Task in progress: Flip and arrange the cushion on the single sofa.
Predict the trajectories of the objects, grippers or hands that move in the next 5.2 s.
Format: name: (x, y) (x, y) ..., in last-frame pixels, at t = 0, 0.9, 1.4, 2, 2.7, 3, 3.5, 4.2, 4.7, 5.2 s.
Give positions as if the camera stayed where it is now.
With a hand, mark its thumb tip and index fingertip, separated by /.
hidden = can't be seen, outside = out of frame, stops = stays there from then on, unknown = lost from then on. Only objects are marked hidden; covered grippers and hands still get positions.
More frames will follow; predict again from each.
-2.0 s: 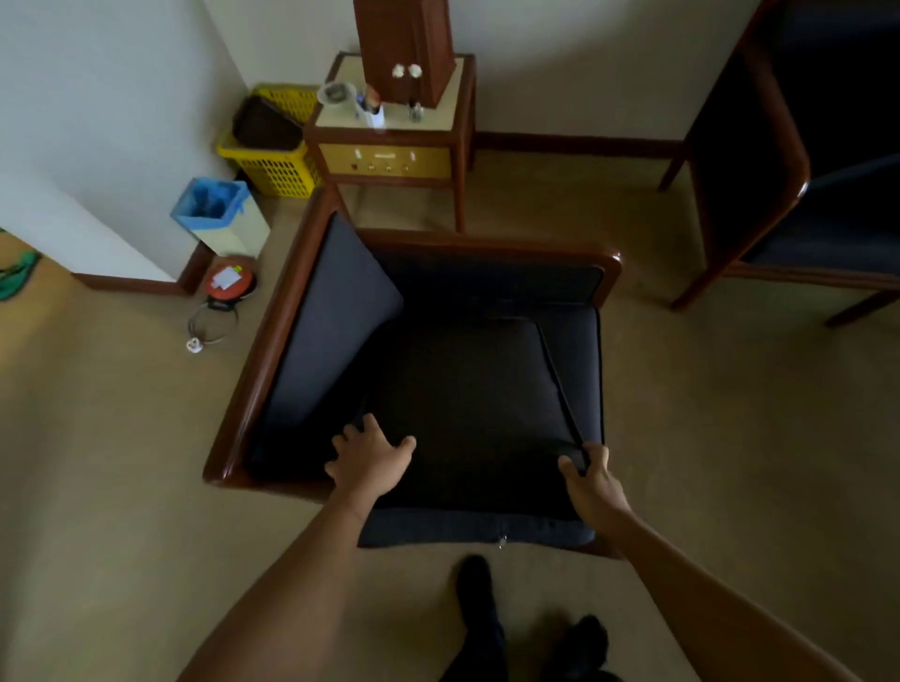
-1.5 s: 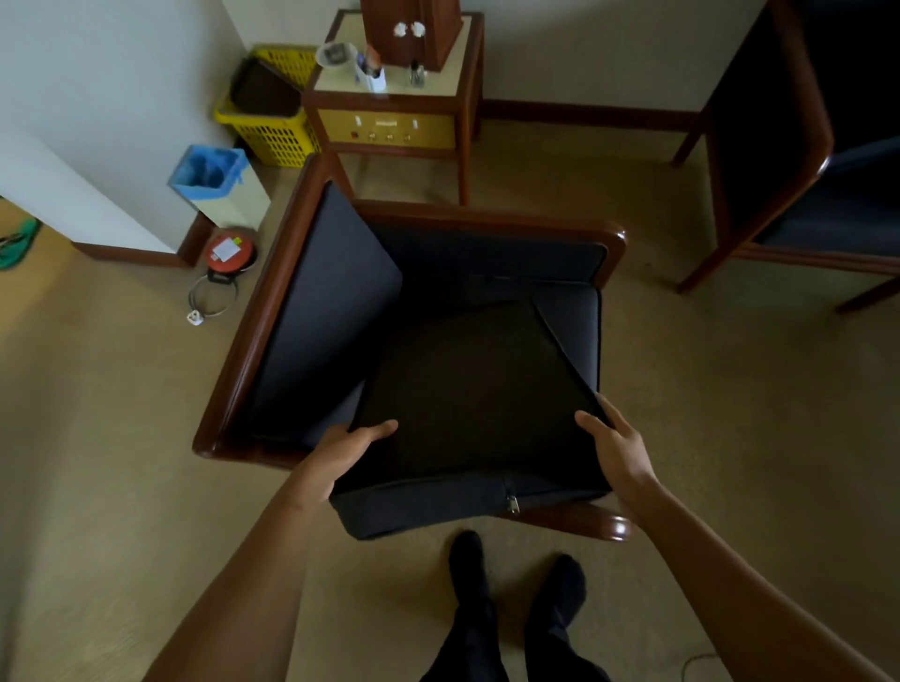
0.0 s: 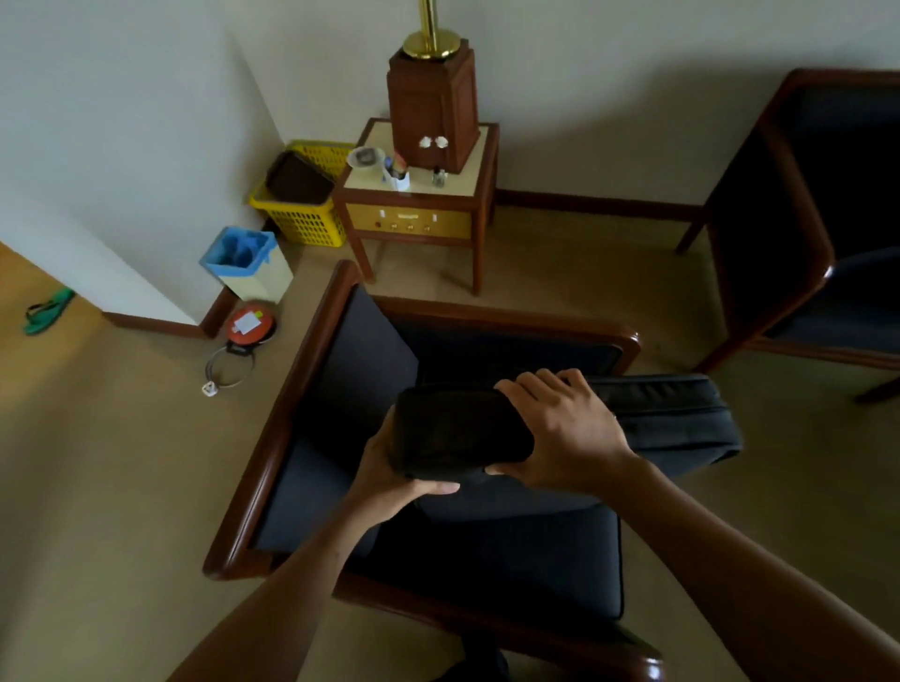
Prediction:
dark armchair cushion: (562, 443) (524, 481) (526, 484) (532, 479) (552, 408) (497, 407) (391, 399) (367, 404) (379, 402) (379, 402)
left hand: (453, 494)/(430, 417) (639, 500)/(608, 432) (382, 453)/(352, 444) (365, 480)/(351, 477) (427, 542)/(411, 547) (389, 557)/(373, 565) (305, 543)/(294, 560) (289, 528)/(266, 552) (329, 436)/(295, 443) (502, 299)/(470, 288)
right hand: (488, 466)/(500, 387) (670, 453)/(685, 430) (677, 454)/(690, 438) (685, 425)/(684, 409) (586, 282)/(581, 279) (512, 277)/(502, 273) (387, 277)/(383, 276) (363, 302)/(359, 291) (377, 373)/(345, 350) (548, 293)/(531, 264)

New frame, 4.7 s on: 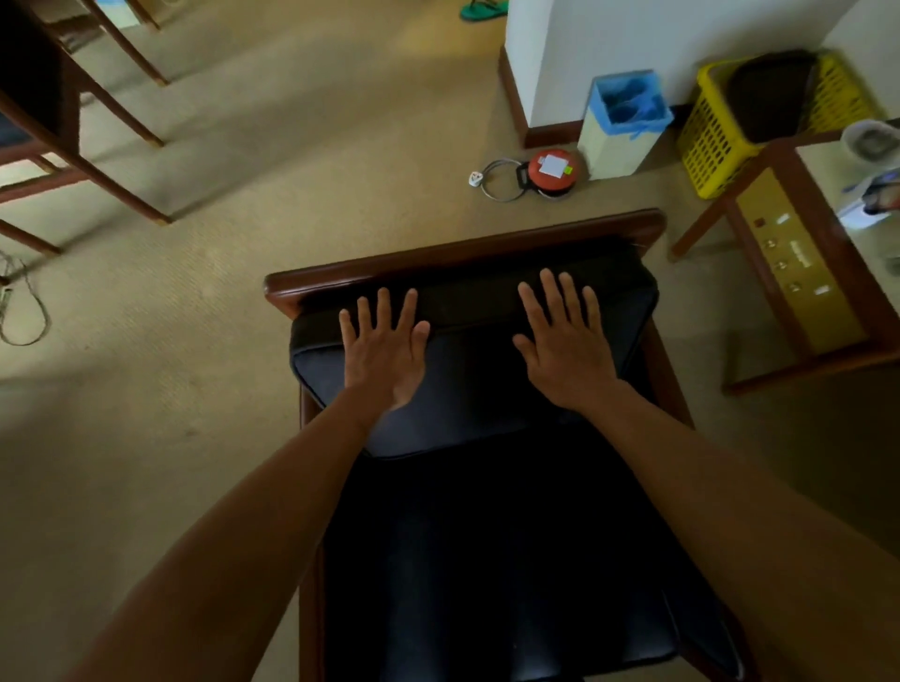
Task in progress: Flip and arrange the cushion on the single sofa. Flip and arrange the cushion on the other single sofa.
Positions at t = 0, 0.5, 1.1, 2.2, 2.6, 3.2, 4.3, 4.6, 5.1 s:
left hand: (421, 323)/(405, 291) (718, 479)/(711, 417) outside outside unknown
right hand: (520, 337)/(531, 286) (780, 558)/(826, 509) outside unknown

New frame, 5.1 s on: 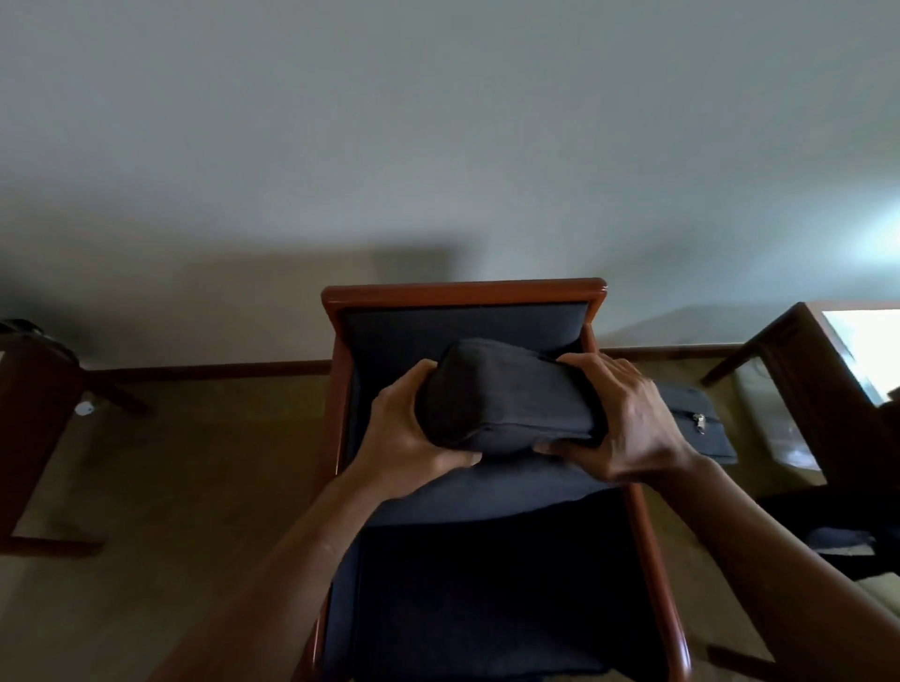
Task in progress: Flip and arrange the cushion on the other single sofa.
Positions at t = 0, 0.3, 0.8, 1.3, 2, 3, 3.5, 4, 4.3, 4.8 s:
dark armchair cushion: (541, 429) (494, 453) (491, 456) (474, 444) (478, 376) (475, 360) (474, 348) (477, 351) (475, 361) (475, 361)
left hand: (480, 457)/(456, 391) (573, 467)/(567, 405) (421, 497)/(425, 402) (374, 481)/(375, 421) (400, 393)/(406, 338) (366, 340)/(353, 342) (367, 332)/(355, 329) (366, 321)/(333, 324) (467, 352)/(456, 323) outside
right hand: (537, 437)/(558, 363) (589, 455)/(618, 372) (522, 480)/(514, 389) (518, 466)/(504, 398) (532, 391)/(535, 331) (592, 333)/(611, 345) (578, 326)/(597, 328) (578, 316)/(609, 330) (615, 369)/(641, 358) outside

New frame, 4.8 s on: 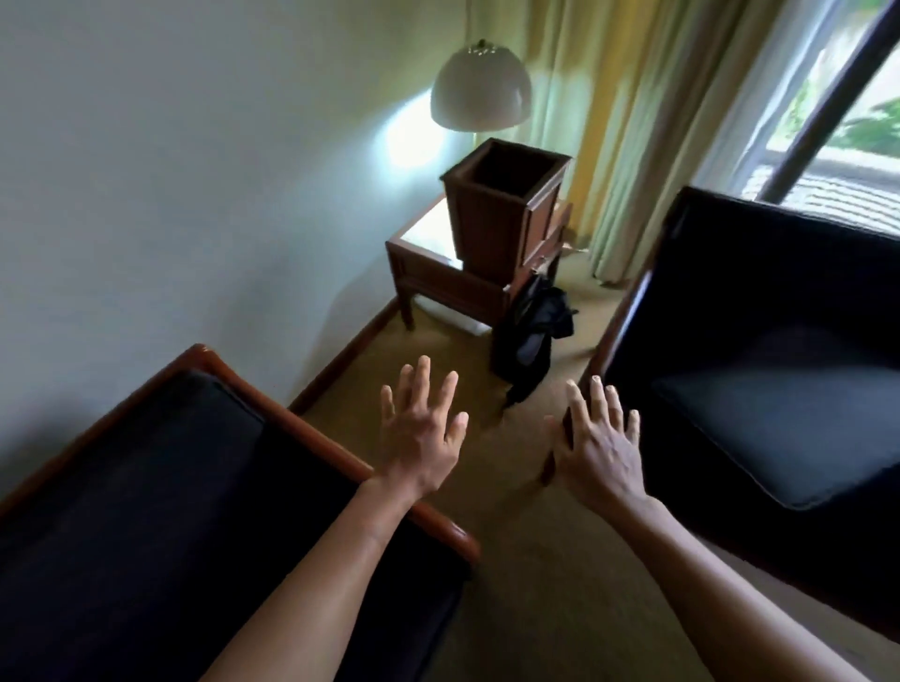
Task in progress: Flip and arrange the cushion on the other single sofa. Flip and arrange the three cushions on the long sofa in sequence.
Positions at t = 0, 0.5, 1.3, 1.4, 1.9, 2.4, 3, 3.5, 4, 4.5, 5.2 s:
dark piped sofa cushion: (795, 422) (795, 422) (795, 422) (795, 422) (805, 444) (868, 394) (826, 367) (783, 365) (767, 341) (789, 286) (759, 298)
left hand: (465, 413)/(453, 370) (763, 381)/(745, 347) (760, 388)/(709, 362) (758, 382)/(706, 356) (743, 387)/(704, 377) outside/(858, 361) (799, 376)/(803, 332) (744, 325)/(706, 318) (701, 285)/(666, 287) (728, 193)/(703, 195) (706, 201)/(698, 205)
right hand: (552, 420)/(574, 383) (820, 421)/(845, 398) (856, 423)/outside (856, 421)/outside (898, 407)/(890, 439) (897, 343)/outside (855, 382)/(837, 330) (888, 313)/(894, 305) outside outside outside

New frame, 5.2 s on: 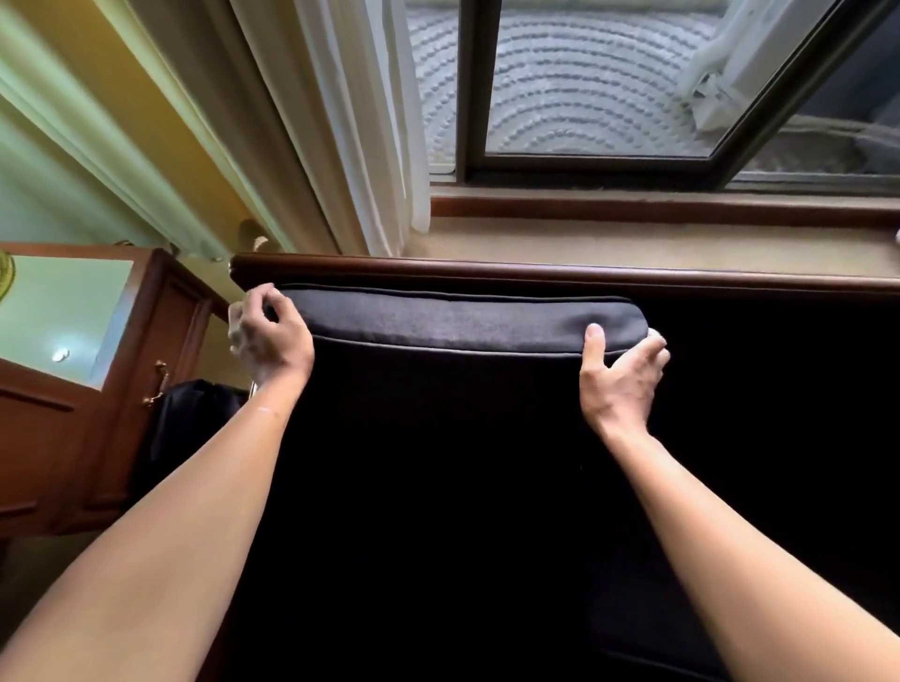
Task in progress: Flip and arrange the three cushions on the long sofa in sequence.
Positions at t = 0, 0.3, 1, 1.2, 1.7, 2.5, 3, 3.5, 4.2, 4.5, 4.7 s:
dark piped sofa cushion: (450, 387) (461, 388) (438, 363) stops
dark piped sofa cushion: (668, 598) (668, 598) (668, 598) (668, 598) (686, 574) (774, 622) (756, 639) (750, 638) outside (821, 668) (777, 655)
left hand: (270, 294)/(273, 289) (351, 316)/(328, 297) (655, 554)/(617, 519) (644, 543)/(582, 513) (665, 537)/(585, 522) outside outside/(618, 679) outside outside outside outside
right hand: (594, 329)/(638, 336) (606, 340)/(644, 322) (835, 571)/(844, 536) (852, 568)/(879, 542) (859, 555)/(888, 563) outside outside outside outside outside outside

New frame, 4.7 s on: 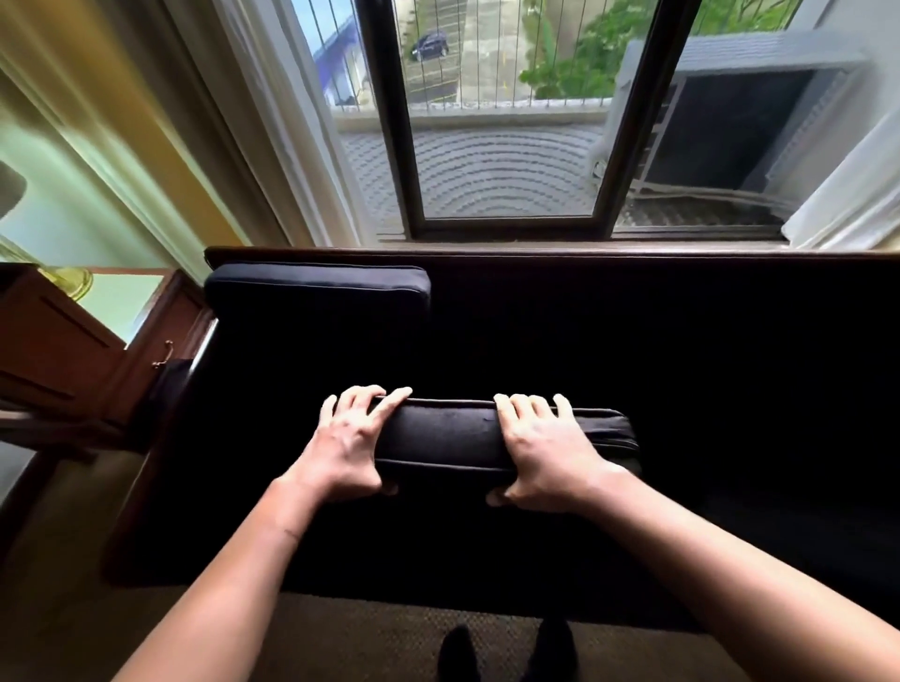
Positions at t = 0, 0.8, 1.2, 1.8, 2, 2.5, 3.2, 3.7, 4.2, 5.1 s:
dark piped sofa cushion: (471, 450) (491, 450) (521, 466) (544, 455) (550, 447) (563, 411) (540, 340) (540, 347) (512, 329) (512, 329)
left hand: (399, 493)/(404, 387) (562, 455)/(572, 370) (684, 489)/(673, 412) (480, 401)/(462, 393) (447, 392)/(424, 380) (453, 350)/(433, 355) (448, 277)/(424, 274) (466, 285)/(450, 287) (645, 355)/(640, 344) (756, 442)/(685, 435)
right hand: (487, 502)/(499, 391) (592, 497)/(611, 406) (695, 510)/(674, 436) (702, 425)/(699, 418) (698, 415)/(699, 410) (703, 370)/(709, 369) (659, 276)/(663, 276) (651, 285)/(658, 294) (727, 377)/(742, 363) outside

